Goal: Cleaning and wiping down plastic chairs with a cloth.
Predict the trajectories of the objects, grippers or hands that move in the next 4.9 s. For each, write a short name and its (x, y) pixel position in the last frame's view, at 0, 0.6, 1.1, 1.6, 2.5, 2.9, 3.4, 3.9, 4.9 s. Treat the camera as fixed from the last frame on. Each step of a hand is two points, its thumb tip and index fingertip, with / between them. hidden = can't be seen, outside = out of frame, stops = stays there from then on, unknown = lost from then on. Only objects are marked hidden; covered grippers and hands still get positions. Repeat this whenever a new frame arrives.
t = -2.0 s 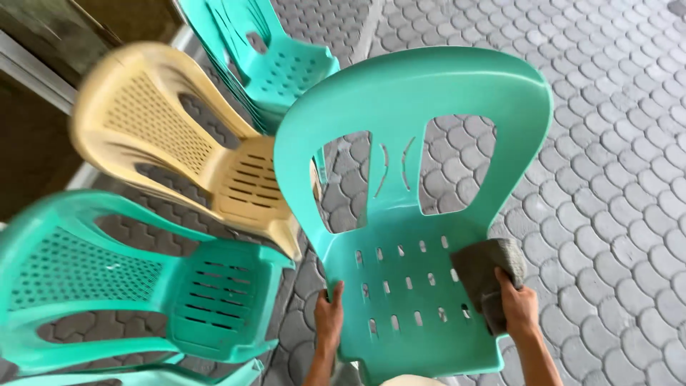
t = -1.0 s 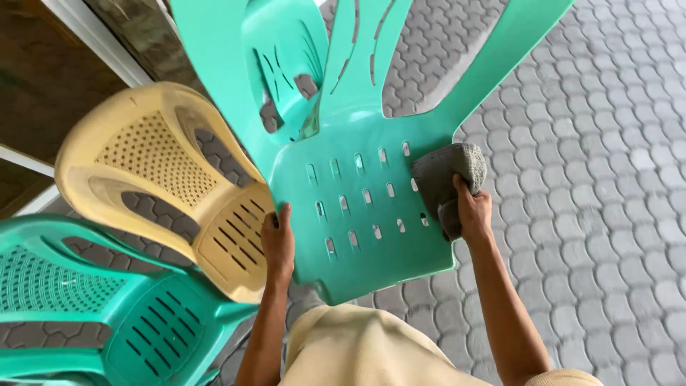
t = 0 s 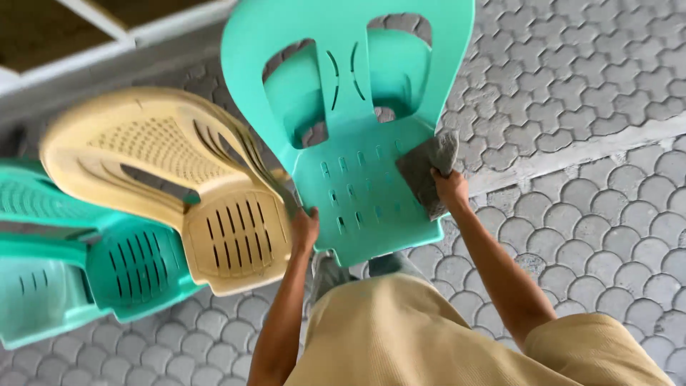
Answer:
teal plastic chair with perforated seat: (356, 139) (352, 147) (359, 164) (359, 164) hidden hidden hidden hidden hidden
pale mint plastic chair with three seat slots: (32, 287) (32, 287) (32, 287) (32, 287) (32, 287) (32, 287) (32, 287) (35, 258) outside
dark gray cloth: (429, 167) (396, 178) (318, 264) outside outside (1, 359) outside (85, 274) (21, 297)
left hand: (316, 214)/(309, 215) (330, 236)/(321, 234) (296, 369)/(295, 362) outside outside outside outside (9, 302)/(10, 307) outside
right hand: (433, 173)/(441, 183) (396, 191)/(400, 184) (316, 272)/(333, 264) outside/(198, 385) outside outside/(5, 342) outside (71, 273)/(97, 265) outside/(38, 285)

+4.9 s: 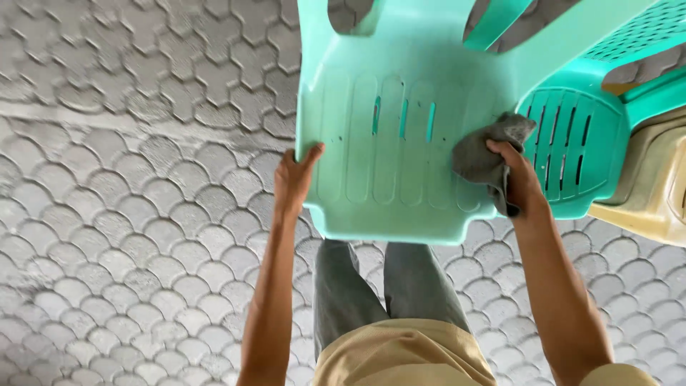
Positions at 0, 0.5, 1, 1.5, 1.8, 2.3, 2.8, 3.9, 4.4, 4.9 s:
pale mint plastic chair with three seat slots: (405, 91) (354, 253) (305, 380) (294, 331) (289, 286) (291, 270) (295, 275) (304, 263) (296, 271) (299, 271)
dark gray cloth: (489, 155) (472, 303) (428, 384) (387, 348) (350, 277) (330, 255) (289, 254) (266, 276) (274, 258) (264, 291)
left hand: (330, 149)/(311, 163) (246, 354)/(254, 340) outside outside (259, 342)/(273, 344) (267, 309)/(272, 308) (268, 309)/(280, 308) (264, 314)/(276, 308) (257, 320)/(273, 312) (260, 320)/(273, 310)
right hand: (487, 137)/(489, 143) (491, 308)/(479, 280) outside/(425, 358) (374, 351)/(400, 329) (331, 277)/(357, 267) (330, 263)/(332, 251) (284, 255)/(286, 238) (275, 284)/(274, 270) (275, 258)/(274, 254) (277, 299)/(273, 286)

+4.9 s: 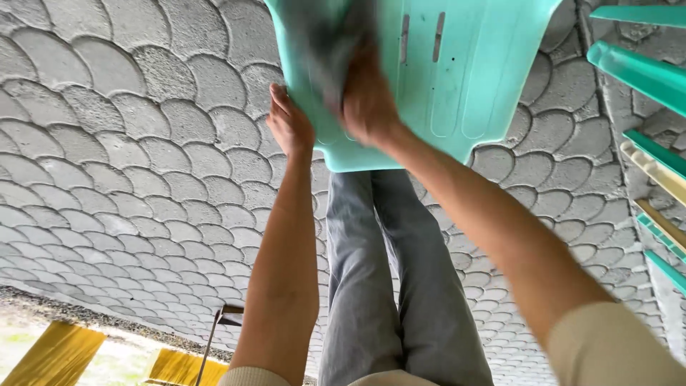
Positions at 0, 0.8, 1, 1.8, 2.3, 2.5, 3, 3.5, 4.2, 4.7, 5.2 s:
pale mint plastic chair with three seat slots: (413, 59) (405, 63) (402, 67) (393, 81) (390, 78) (391, 85) (386, 88) (390, 80) (413, 85) (389, 60) (485, 175)
dark gray cloth: (332, 45) (457, 35) (446, 37) (414, 52) (411, 54) (435, 66) (494, 96) (376, 40) (356, 63) (516, 95) (488, 120)
left hand: (276, 92)/(295, 93) (281, 83)/(298, 90) (281, 81)/(300, 88) (280, 79)/(301, 85) (280, 77)/(298, 80) (285, 80)/(291, 75) (281, 77)/(297, 79) (279, 82)/(296, 94) (276, 90)/(299, 102) (338, 169)/(335, 146) (242, 67)/(213, 107)
right hand: (343, 80)/(362, 48) (461, 54)/(482, 23) (454, 15)/outside (419, 65)/(434, 43) (449, 80)/(466, 43) (404, 80)/(415, 37) (483, 97)/(525, 80) (409, 76)/(405, 58) (356, 111)/(358, 79) (474, 140)/(493, 108) (444, 146)/(475, 123)

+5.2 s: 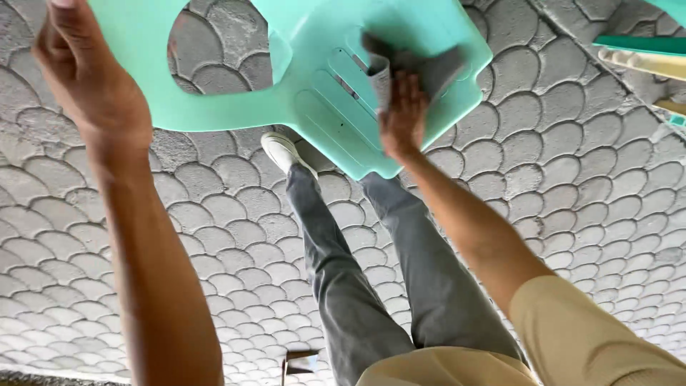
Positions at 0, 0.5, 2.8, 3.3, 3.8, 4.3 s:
pale mint plastic chair with three seat slots: (322, 64) (272, 73) (316, 14) outside outside outside
dark gray cloth: (407, 66) (219, 83) outside outside outside outside
left hand: (57, 5)/(93, 65) (85, 0)/outside outside/(137, 42) outside outside outside
right hand: (383, 104)/(399, 74) (220, 123)/(216, 140) outside unknown

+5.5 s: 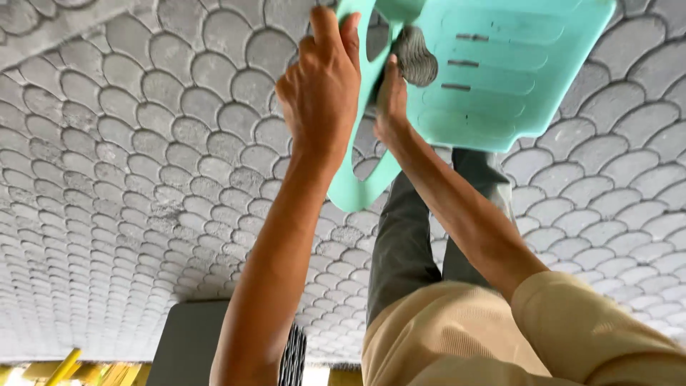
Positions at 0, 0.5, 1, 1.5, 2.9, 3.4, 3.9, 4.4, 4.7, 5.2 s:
pale mint plastic chair with three seat slots: (423, 80) (419, 88) (423, 82) (406, 124) outside hidden hidden hidden hidden hidden
dark gray cloth: (411, 59) (413, 40) (411, 46) outside outside outside hidden hidden hidden hidden
left hand: (351, 24)/(329, 45) (343, 26)/(315, 33) (327, 40)/(304, 62) (320, 43)/(308, 71) (610, 197)/(601, 168) unknown
right hand: (394, 68)/(380, 75) (397, 43)/(397, 41) (383, 81)/(382, 81) outside outside outside unknown

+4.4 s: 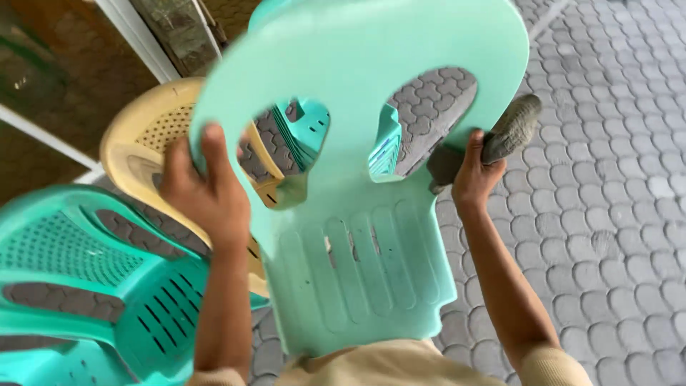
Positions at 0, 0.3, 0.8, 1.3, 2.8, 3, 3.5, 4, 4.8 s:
pale mint plastic chair with three seat slots: (343, 198) (383, 141) (410, 180) (452, 211) (335, 78) (330, 91) (334, 124) (338, 116) (328, 103)
dark gray cloth: (498, 137) (495, 62) (551, 111) (657, 161) (359, 10) (375, 49) (391, 90) (403, 92) (391, 100)
left hand: (205, 118)/(212, 139) (237, 36)/(239, 64) (299, 174)/(322, 174) (336, 201)/(356, 196) (323, 108)/(305, 128) (345, 136)/(338, 158) (354, 162)/(359, 177) (339, 154)/(352, 165) (314, 169)/(318, 184)
right hand: (477, 129)/(468, 139) (475, 65)/(466, 78) (516, 114)/(507, 130) (628, 146)/(605, 155) (359, 10)/(362, 20) (374, 50)/(379, 56) (383, 100)/(389, 107) (395, 96)/(399, 105) (395, 117)/(397, 116)

